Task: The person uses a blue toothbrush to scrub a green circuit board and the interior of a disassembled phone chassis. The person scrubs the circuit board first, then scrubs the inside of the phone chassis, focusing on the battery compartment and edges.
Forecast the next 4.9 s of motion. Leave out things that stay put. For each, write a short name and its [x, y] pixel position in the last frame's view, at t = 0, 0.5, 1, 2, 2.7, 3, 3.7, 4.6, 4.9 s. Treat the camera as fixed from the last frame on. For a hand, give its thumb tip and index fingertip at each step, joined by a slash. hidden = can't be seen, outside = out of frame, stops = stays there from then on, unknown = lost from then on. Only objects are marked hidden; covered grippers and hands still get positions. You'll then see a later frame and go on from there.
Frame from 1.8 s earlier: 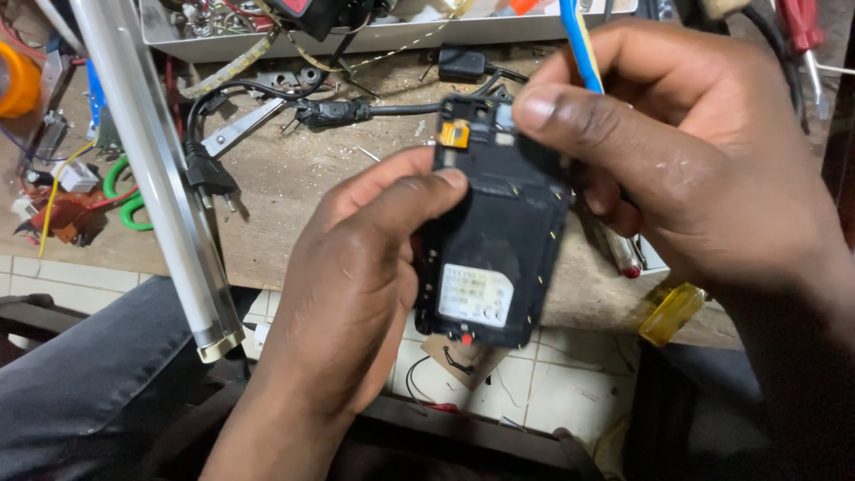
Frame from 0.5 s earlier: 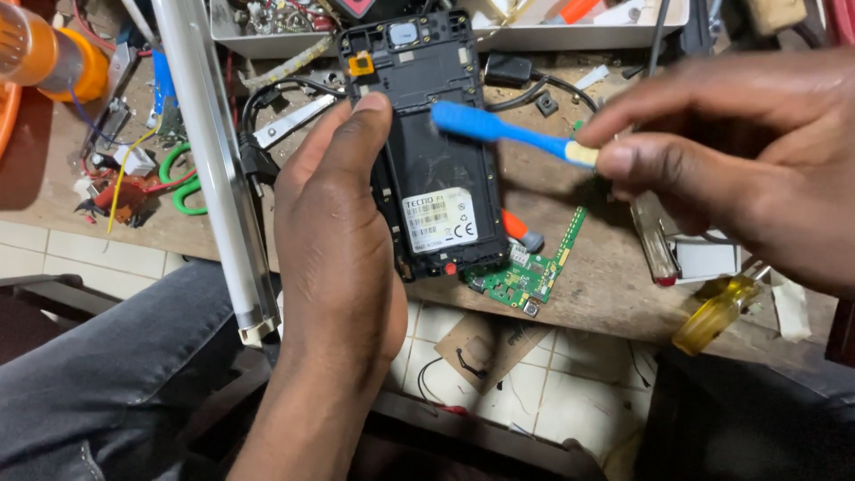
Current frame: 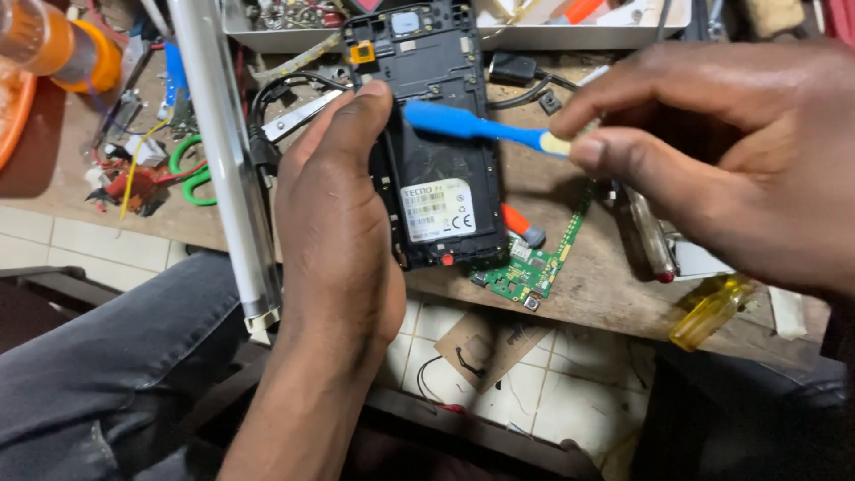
black phone chassis: [427, 136] [410, 137] [419, 130] [406, 140] [429, 163] [443, 158] [404, 119] [383, 123] [380, 125]
blue toothbrush: [528, 138] [523, 163] [539, 141] [553, 213] [518, 273] [530, 254] [562, 154] [514, 235] [551, 223]
tiny red phone part: [448, 259] [436, 258] [442, 253] [423, 272] hidden hidden [420, 248] [431, 250] [435, 251]
left hand: [373, 90]/[372, 79] [361, 90]/[372, 81] [365, 86]/[360, 74] [368, 105]/[381, 123] [387, 111]/[481, 134] [402, 114]/[490, 163] [357, 76]/[363, 90] [323, 30]/[420, 40] [325, 33]/[422, 46]
right hand: [580, 217]/[546, 205] [569, 179]/[553, 166] [585, 159]/[572, 148] [590, 232]/[574, 212] [571, 252]/[559, 234] [584, 274]/[573, 279] [596, 168]/[604, 161] [563, 237]/[560, 235] [582, 229]/[582, 221]

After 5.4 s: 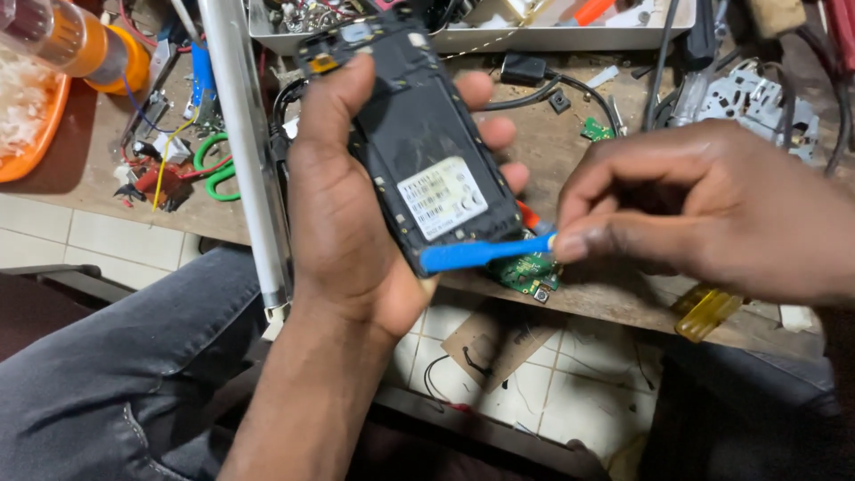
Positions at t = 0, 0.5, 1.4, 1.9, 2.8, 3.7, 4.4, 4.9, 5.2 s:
black phone chassis: [412, 140] [358, 111] [351, 114] [364, 112] [416, 141] [430, 150] [426, 146] [392, 124] [421, 116]
blue toothbrush: [532, 246] [571, 208] [523, 268] [529, 236] [513, 241] [577, 243] [578, 235] [563, 455] [493, 378]
tiny red phone part: [450, 235] [450, 218] [449, 216] [460, 211] hidden hidden hidden hidden hidden
left hand: [358, 59]/[467, 83] [280, 40]/[382, 31] [265, 31]/[372, 23] [264, 38]/[367, 35] [299, 58]/[435, 69] [341, 40]/[486, 81] [324, 38]/[468, 68] [243, 38]/[477, 49] [326, 12]/[528, 43]
right hand: [570, 248]/[570, 247] [596, 221]/[593, 224] [557, 278]/[575, 289] [558, 255]/[565, 263] [541, 254]/[564, 283] [616, 250]/[623, 248] [616, 254]/[619, 250] [560, 475]/[549, 456] [510, 392]/[506, 389]

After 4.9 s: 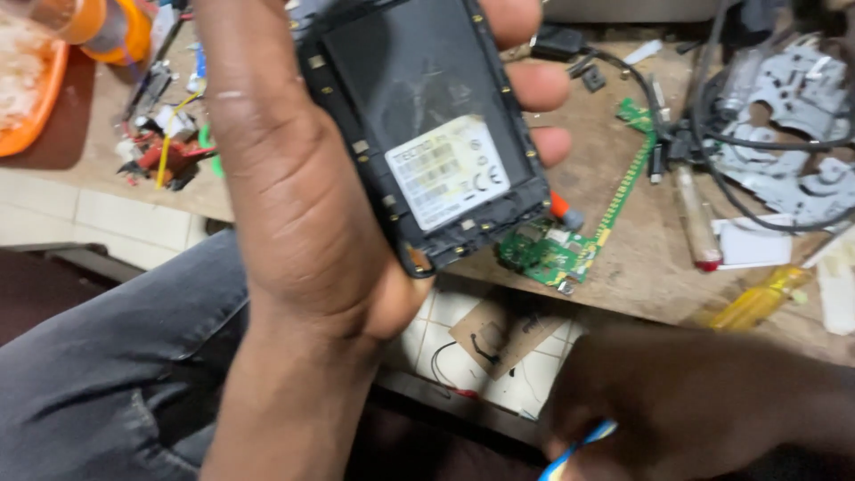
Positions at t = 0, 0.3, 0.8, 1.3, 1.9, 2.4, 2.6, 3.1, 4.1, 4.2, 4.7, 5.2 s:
black phone chassis: [414, 94] [446, 86] [539, 102] [525, 66] [393, 14] [375, 50] [350, 43] [316, 32] outside outside outside outside
blue toothbrush: [577, 450] [502, 365] [492, 355] [485, 348] [565, 439] [629, 58] outside [591, 99] [483, 208] [500, 167] [481, 193] [491, 179]
left hand: outside/[512, 9] outside/[569, 3] [341, 26]/[452, 42] outside outside outside outside outside outside outside outside outside
right hand: [574, 472]/[561, 450] [519, 379]/[515, 377] [506, 347]/[515, 345] [510, 345]/[501, 341] [571, 422]/[565, 423] [601, 93]/[575, 80] outside/[647, 4] [649, 101]/[575, 93] [549, 200]/[522, 228] [544, 190]/[511, 221] [525, 203]/[500, 241] [530, 194]/[508, 230]

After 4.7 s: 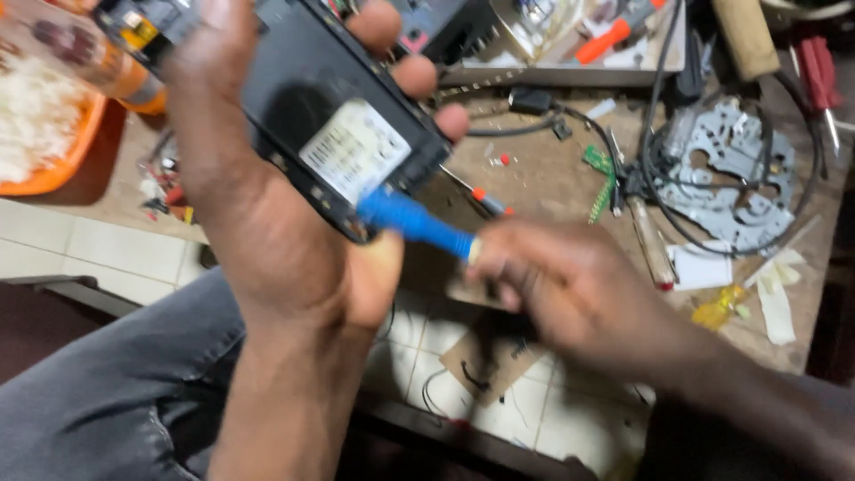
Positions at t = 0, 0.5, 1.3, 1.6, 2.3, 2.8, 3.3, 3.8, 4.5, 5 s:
black phone chassis: [301, 91] [308, 90] [350, 97] [383, 109] [456, 162] [484, 167] [490, 175] [476, 153] [510, 170] [531, 167]
blue toothbrush: [454, 240] [464, 227] [481, 185] [500, 172] [554, 150] [562, 138] [520, 265] [541, 135] [616, 113] [635, 132]
left hand: [224, 21]/[336, 7] [206, 13]/[352, 8] [276, 21]/[372, 24] [339, 28]/[410, 44] [413, 41]/[516, 123] [374, 57]/[541, 100] [385, 76]/[508, 90] [391, 67]/[471, 58] [538, 164]/[548, 136] [543, 200]/[550, 97]
right hand: [492, 251]/[473, 282] [497, 241]/[480, 272] [538, 249]/[484, 258] [533, 202]/[517, 235] [594, 190]/[571, 218] [599, 187]/[566, 196] [574, 250]/[560, 280] [583, 170]/[566, 195] [648, 124]/[643, 147] [660, 144]/[650, 149]

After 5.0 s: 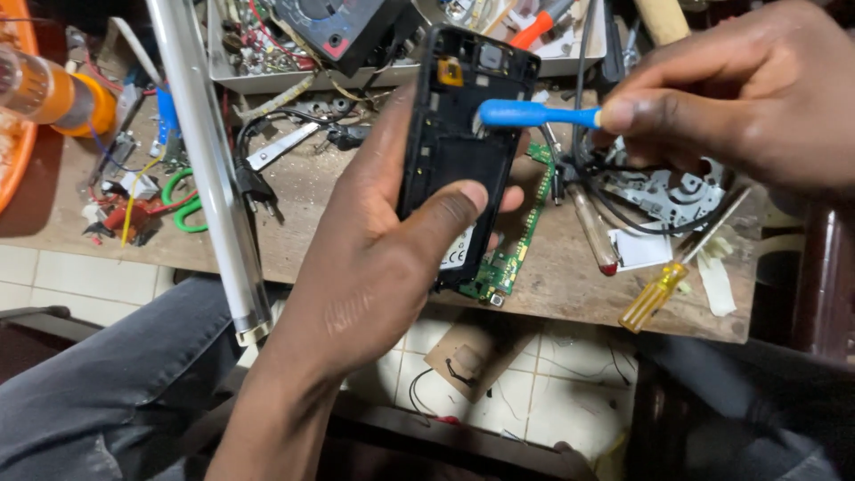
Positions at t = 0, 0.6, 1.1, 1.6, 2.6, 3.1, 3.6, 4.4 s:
black phone chassis: [468, 158] [456, 168] [396, 138] [397, 155] [371, 149] [359, 147] [362, 152] [267, 132]
blue toothbrush: [574, 118] [584, 130] [530, 222] [550, 101] [520, 230] [521, 221] [463, 267] [446, 264]
left hand: [480, 189]/[481, 89] [480, 192]/[484, 109] [425, 173]/[419, 107] [407, 168]/[410, 121] [374, 138]/[427, 119] [374, 136]/[424, 117] [340, 122]/[411, 112] [158, 85]/[307, 56]
right hand: [597, 127]/[591, 133] [611, 127]/[605, 133] [581, 192]/[559, 194] [583, 119]/[574, 136] [558, 225]/[547, 243] [562, 220]/[550, 241] [501, 264]/[494, 277] [482, 269]/[526, 318]

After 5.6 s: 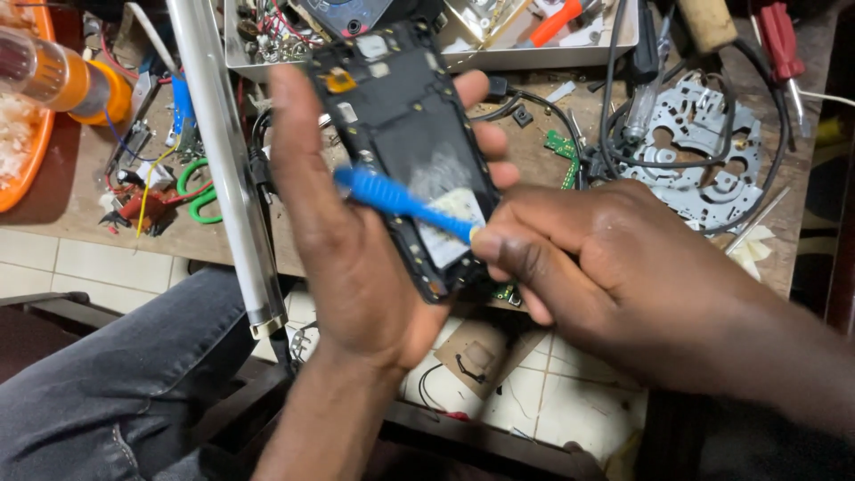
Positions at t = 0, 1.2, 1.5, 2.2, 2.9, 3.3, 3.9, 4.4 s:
black phone chassis: [414, 158] [454, 198] [459, 201] [496, 224] [460, 190] [440, 183] [403, 170] [403, 171]
blue toothbrush: [452, 224] [563, 116] [566, 113] [568, 130] [607, 89] [573, 125] [553, 202] [548, 222]
left hand: [267, 88]/[476, 80] [480, 158]/[486, 148] [501, 165]/[500, 141] [530, 179]/[528, 159] [494, 148]/[496, 131] [466, 131]/[465, 117] [398, 109]/[434, 108] [409, 104]/[423, 121]
right hand: [485, 236]/[516, 299] [591, 126]/[620, 189] [599, 128]/[626, 187] [613, 126]/[623, 164] [640, 101]/[649, 151] [618, 116]/[610, 141] [598, 177]/[586, 233] [596, 194]/[592, 248]

